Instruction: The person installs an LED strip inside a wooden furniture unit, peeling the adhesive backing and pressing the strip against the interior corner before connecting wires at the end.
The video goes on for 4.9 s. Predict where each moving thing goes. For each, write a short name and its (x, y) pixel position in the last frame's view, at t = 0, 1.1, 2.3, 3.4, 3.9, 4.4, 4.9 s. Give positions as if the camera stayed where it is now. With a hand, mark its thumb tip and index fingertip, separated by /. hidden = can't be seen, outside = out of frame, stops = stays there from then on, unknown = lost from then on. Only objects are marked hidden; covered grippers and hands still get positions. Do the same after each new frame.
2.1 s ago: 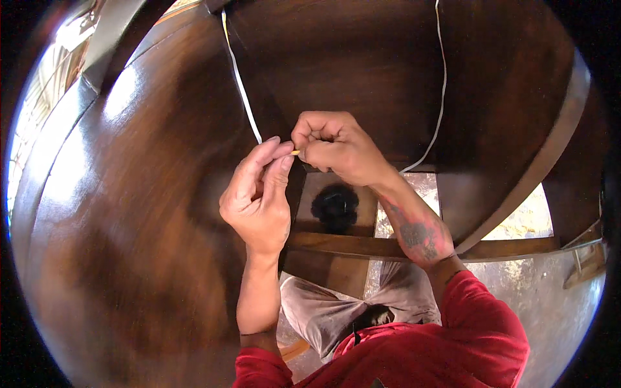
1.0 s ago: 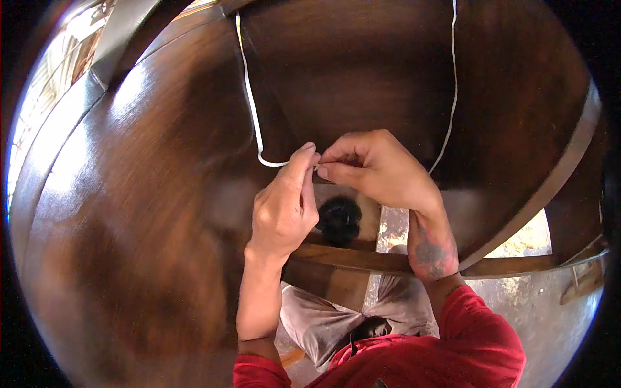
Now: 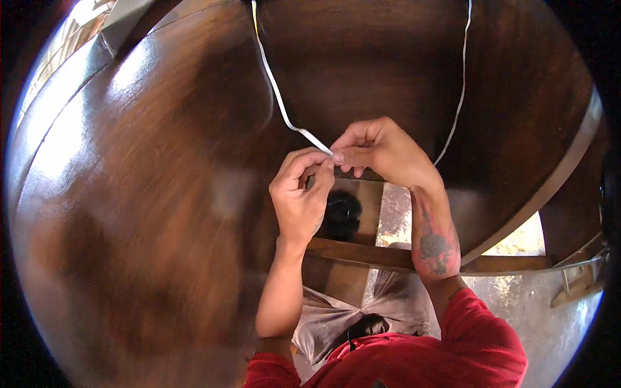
yellow and white LED strip: (278, 95) (290, 97) (274, 91) (261, 94) (267, 91) stops
left hand: (330, 162)/(330, 157) (313, 143)/(311, 142) (319, 155)/(317, 152) (299, 138)/(298, 138) (303, 144)/(300, 144) stops
right hand: (338, 153)/(337, 157) (346, 179)/(342, 177) (319, 164)/(320, 161) (310, 164)/(311, 163) stops

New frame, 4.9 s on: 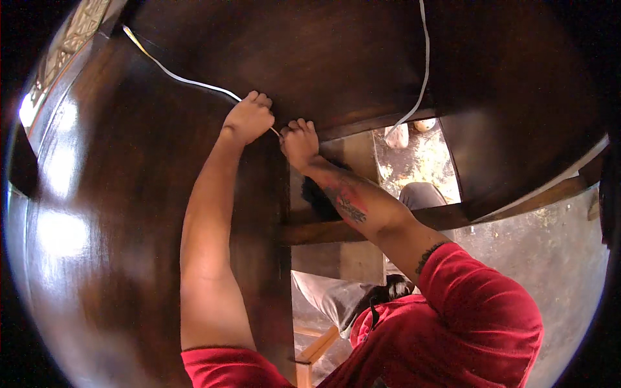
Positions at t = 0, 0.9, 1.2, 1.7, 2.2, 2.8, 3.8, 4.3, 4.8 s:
left hand: (260, 121)/(257, 120) (261, 121)/(259, 121) (262, 122)/(259, 122) (265, 121)/(262, 122) (264, 121)/(260, 122) (260, 121)/(258, 120) (264, 142)/(262, 139) (266, 149)/(258, 138) (251, 119)/(249, 117)
right hand: (282, 138)/(285, 134) (283, 144)/(287, 135) (288, 136)/(292, 129) (290, 144)/(285, 133) (282, 151)/(282, 133) (275, 150)/(279, 133) (287, 150)/(283, 136) (282, 154)/(274, 136) (279, 148)/(279, 127)

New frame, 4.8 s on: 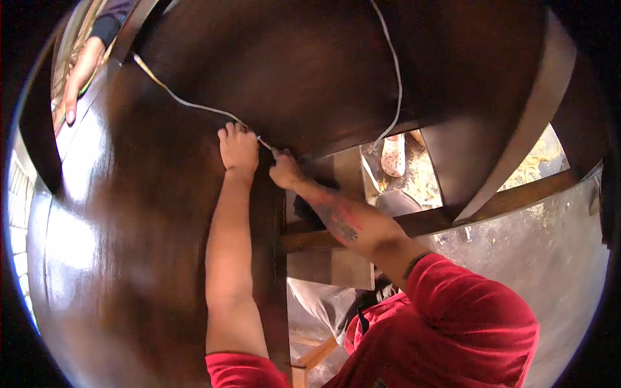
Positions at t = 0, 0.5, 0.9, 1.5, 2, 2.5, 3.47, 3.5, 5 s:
yellow and white LED strip: (204, 108) (199, 106) (203, 99) (221, 107) (215, 105) (221, 107) (209, 109) (208, 108) (219, 110)
white adhesive backing ribbon: (262, 142) (259, 140) (245, 128) (220, 108) (207, 99) (211, 106) (198, 105) (198, 103) (203, 104)
left hand: (248, 140)/(246, 139) (248, 137)/(246, 135) (261, 137)/(258, 136) (203, 103)/(201, 103) (190, 92)/(187, 92) (189, 92)/(186, 89) (179, 88)/(178, 88) (179, 88)/(178, 88) (180, 84)/(180, 83)
right hand: (275, 167)/(275, 147) (270, 169)/(271, 145) (272, 164)/(271, 143) (271, 166)/(272, 143) (270, 163)/(269, 142) (267, 155)/(265, 139) (261, 162)/(253, 137) (261, 162)/(252, 137) (280, 160)/(276, 141)

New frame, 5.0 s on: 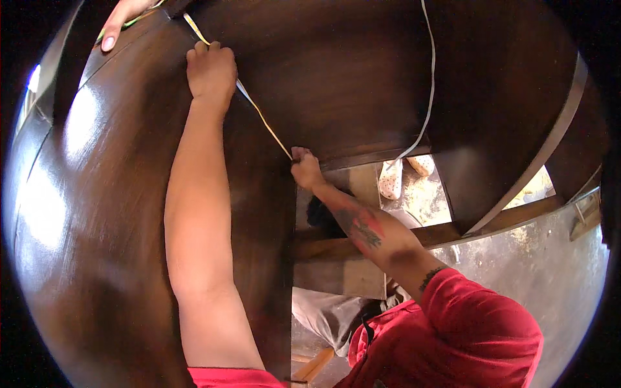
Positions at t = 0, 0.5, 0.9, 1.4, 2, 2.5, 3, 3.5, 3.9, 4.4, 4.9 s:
yellow and white LED strip: (249, 100) (240, 86) (238, 86) (243, 86) (265, 99) (254, 91) (238, 87) (236, 88) (231, 84) (229, 73) (223, 71)
white adhesive backing ribbon: (241, 88) (236, 82) (225, 70) (230, 69) (237, 68) (231, 66) (219, 62) (217, 65) (201, 45) (203, 40) (198, 37)
left hand: (223, 60)/(221, 59) (216, 52)/(211, 52) (197, 26)/(192, 32) (201, 22)/(199, 25) (209, 5)/(207, 8) (207, 9)/(203, 13) (196, 21)/(189, 30) (196, 43)/(198, 36) (176, 22)/(175, 24) (173, 13)/(173, 16) (177, 11)/(170, 13)
right hand: (295, 165)/(293, 146) (267, 140)/(264, 113) (262, 137)/(259, 112) (269, 134)/(265, 112) (291, 144)/(283, 124) (289, 142)/(281, 121) (254, 118)/(249, 92) (253, 123)/(248, 96) (246, 124)/(242, 93) (233, 105)/(237, 79) (232, 105)/(231, 76)

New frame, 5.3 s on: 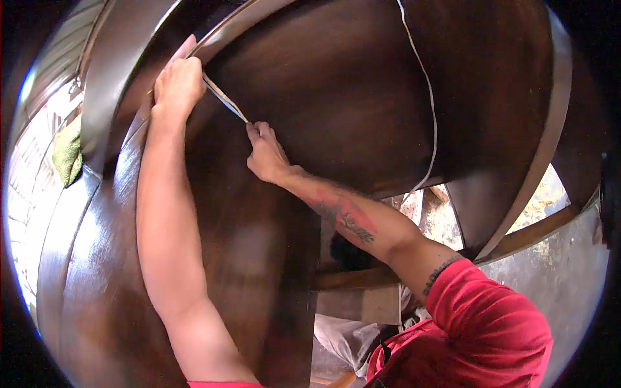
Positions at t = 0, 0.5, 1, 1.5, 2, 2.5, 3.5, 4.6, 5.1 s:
yellow and white LED strip: (244, 118) (242, 119) (241, 114) (237, 109) (236, 109) (231, 106) (229, 101) (232, 98) (242, 100)
white adhesive backing ribbon: (216, 94) (231, 110) (220, 93) (206, 75) (219, 98) (217, 96) (185, 69) (190, 69) (206, 72)
left hand: (193, 77)/(190, 74) (226, 114)/(221, 98) (192, 75)/(192, 76) (191, 46)/(188, 52) (211, 99)/(206, 88) (196, 82)/(193, 79) (170, 62)/(172, 51) (149, 49)/(147, 46) (204, 71)/(197, 52)
right hand: (258, 149)/(252, 125) (256, 151)/(250, 124) (255, 149)/(249, 123) (249, 146)/(247, 119) (251, 146)/(244, 116) (249, 142)/(239, 112) (248, 139)/(239, 110) (250, 137)/(242, 107) (260, 132)/(250, 105)

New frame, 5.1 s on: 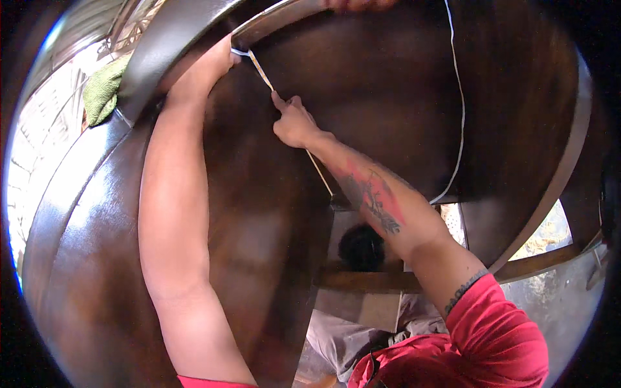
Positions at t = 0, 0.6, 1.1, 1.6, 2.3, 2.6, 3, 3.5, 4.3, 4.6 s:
yellow and white LED strip: (271, 87) (301, 149) (293, 142) (287, 131) (287, 124) (284, 121) (291, 122) (290, 122) (286, 128) (286, 132)
white adhesive backing ribbon: (240, 52) (234, 51) hidden hidden (233, 55) (231, 54) (246, 50) (261, 48) (249, 56) (245, 61)
left hand: (238, 50)/(235, 30) (213, 35)/(215, 28) (200, 19)/(201, 12) (200, 12)/(201, 8) (197, 9)/(200, 5) (198, 12)/(201, 10) (218, 14)/(218, 12) (243, 56)/(245, 51) (238, 59)/(234, 64) (243, 61)/(237, 63)
right hand: (283, 122)/(277, 94) (280, 123)/(272, 92) (278, 120)/(273, 88) (266, 70)/(270, 63) (251, 55)/(256, 43) (250, 57)/(258, 49) (261, 58)/(266, 49) (261, 56)/(270, 53) (247, 61)/(252, 58) (250, 58)/(253, 57)

